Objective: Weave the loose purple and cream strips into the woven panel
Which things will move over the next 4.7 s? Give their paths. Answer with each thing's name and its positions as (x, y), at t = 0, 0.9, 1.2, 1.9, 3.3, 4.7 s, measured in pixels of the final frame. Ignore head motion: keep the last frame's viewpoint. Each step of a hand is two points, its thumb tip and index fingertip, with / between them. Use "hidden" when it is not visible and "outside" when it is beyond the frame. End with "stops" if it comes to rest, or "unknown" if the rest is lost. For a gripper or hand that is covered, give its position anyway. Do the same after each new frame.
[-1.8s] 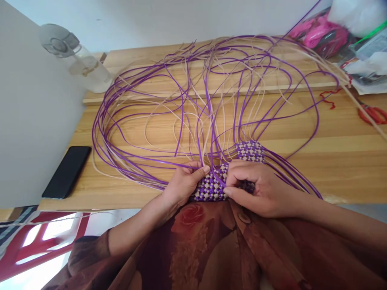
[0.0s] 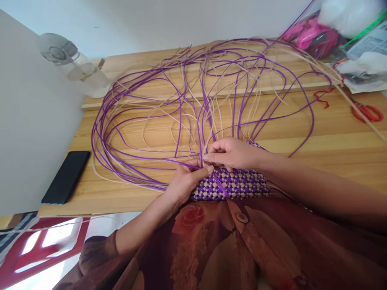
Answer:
purple and cream woven panel: (231, 180) (232, 178) (231, 178) (235, 177) (219, 185) (229, 180)
purple weaving strip: (220, 184) (215, 133) (208, 139) hidden hidden hidden
left hand: (214, 168)/(214, 170) (214, 170)/(212, 170) (210, 182)/(206, 161) (211, 165)/(205, 169) (212, 174)/(207, 179) (214, 171)/(209, 176)
right hand: (204, 158)/(212, 165) (216, 110)/(223, 116) (210, 144)/(219, 148) unknown

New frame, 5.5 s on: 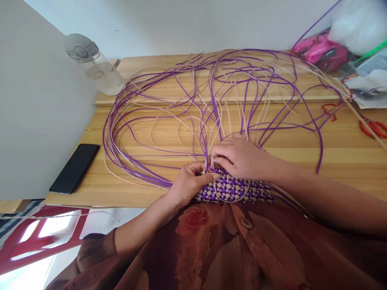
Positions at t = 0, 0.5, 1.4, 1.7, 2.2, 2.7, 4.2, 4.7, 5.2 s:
purple and cream woven panel: (231, 187) (226, 189) (222, 188) (232, 190) (235, 182) (229, 189) (235, 182) stops
cream weaving strip: (213, 164) (214, 175) (216, 188) (224, 169) (225, 158) (213, 164) (214, 162) hidden hidden
purple weaving strip: hidden hidden hidden hidden hidden (226, 178) hidden (186, 155) (178, 167)
left hand: (220, 177)/(217, 172) (219, 172)/(213, 171) (220, 170)/(214, 175) (217, 168)/(212, 177) (219, 172)/(215, 175) (219, 175)/(214, 174) (218, 172)/(210, 176) (217, 174)/(214, 174) (215, 175)/(214, 167)
right hand: (219, 159)/(220, 163) (220, 168)/(225, 176) (223, 189)/(218, 183) (215, 169)/(216, 170) (234, 148)/(225, 146) (234, 183)/(229, 185) unknown

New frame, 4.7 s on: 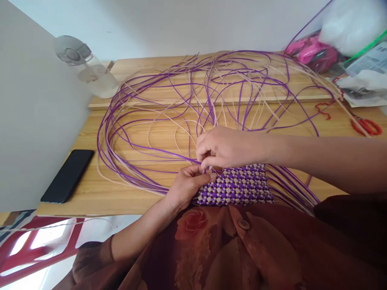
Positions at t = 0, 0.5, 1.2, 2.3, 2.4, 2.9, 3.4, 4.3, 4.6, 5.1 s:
purple and cream woven panel: (233, 184) (233, 185) (233, 186) (226, 190) (219, 186) (228, 175) (232, 175) (234, 187) (234, 184) (234, 181)
cream weaving strip: hidden hidden hidden (211, 176) (213, 178) (214, 185) (215, 192) (220, 192) (212, 155) (210, 148)
purple weaving strip: (184, 158) (176, 171) (176, 173) (171, 172) (172, 172) (173, 176) (173, 175) (179, 167) hidden hidden
left hand: (217, 176)/(214, 176) (215, 177)/(213, 169) (213, 177)/(210, 171) (211, 176)/(208, 175) (211, 176)/(207, 177) (209, 176)/(206, 181) (210, 175)/(207, 181) (214, 172)/(210, 177) (215, 173)/(210, 179) (211, 183)/(205, 166)
right hand: (203, 165)/(207, 169) (194, 171)/(197, 174) (192, 174)/(198, 176) (209, 181)/(219, 181) (220, 189)/(223, 189) (219, 196)/(224, 199) (223, 213)/(228, 213) (213, 165)/(219, 171) (212, 135)/(217, 137) (216, 141)/(224, 146)

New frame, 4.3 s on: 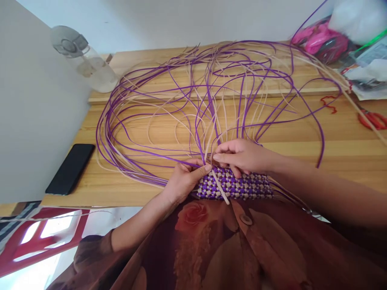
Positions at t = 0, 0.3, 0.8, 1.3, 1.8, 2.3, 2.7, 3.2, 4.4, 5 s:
cream weaving strip: (220, 185) (212, 149) (210, 143) hidden hidden hidden hidden hidden hidden hidden
purple weaving strip: hidden hidden hidden (205, 153) (205, 155) (205, 148) (208, 158) (212, 151) (208, 160) (208, 160)
left hand: (213, 166)/(210, 171) (214, 167)/(209, 173) (210, 177)/(204, 160) (210, 172)/(204, 167) (210, 169)/(203, 166) (209, 167)/(204, 167) (208, 168)/(206, 166) (210, 170)/(204, 171) (213, 169)/(207, 173) (215, 172)/(208, 169)
right hand: (213, 159)/(218, 165) (212, 129)/(217, 131) (216, 135)/(224, 140) (211, 147)/(213, 149) (215, 146)/(203, 147) (215, 149)/(205, 148) (213, 152)/(203, 151) (217, 152)/(215, 157) (215, 152)/(213, 155) (210, 148)/(214, 151)

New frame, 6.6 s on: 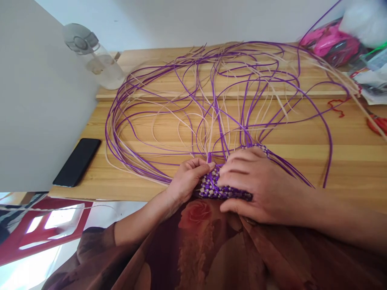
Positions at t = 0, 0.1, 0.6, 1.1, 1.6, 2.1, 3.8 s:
purple and cream woven panel: (221, 182) (220, 179) (233, 183) (232, 182) (229, 184) (233, 182) (237, 176)
purple weaving strip: (213, 174) (213, 178) (216, 167) (211, 158) stops
right hand: (223, 200)/(221, 188) (224, 201)/(228, 199) (221, 164)/(216, 170) (219, 152)/(216, 150) (223, 179)/(220, 182) (214, 156)/(209, 154) unknown

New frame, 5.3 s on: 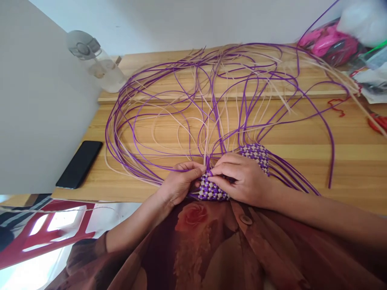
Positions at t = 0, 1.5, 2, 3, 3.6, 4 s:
purple and cream woven panel: (225, 182) (236, 181) (236, 175) (236, 180) stops
purple weaving strip: (209, 172) (221, 185) (223, 134) (214, 133) (220, 123) hidden
left hand: (208, 169)/(206, 174) (213, 164)/(208, 170) (213, 169)/(208, 170) (209, 168)/(203, 168) stops
right hand: (215, 181)/(216, 182) (207, 157)/(213, 161) (231, 109)/(237, 113) (219, 147)/(225, 153) (219, 139)/(229, 146) (214, 145)/(208, 144)

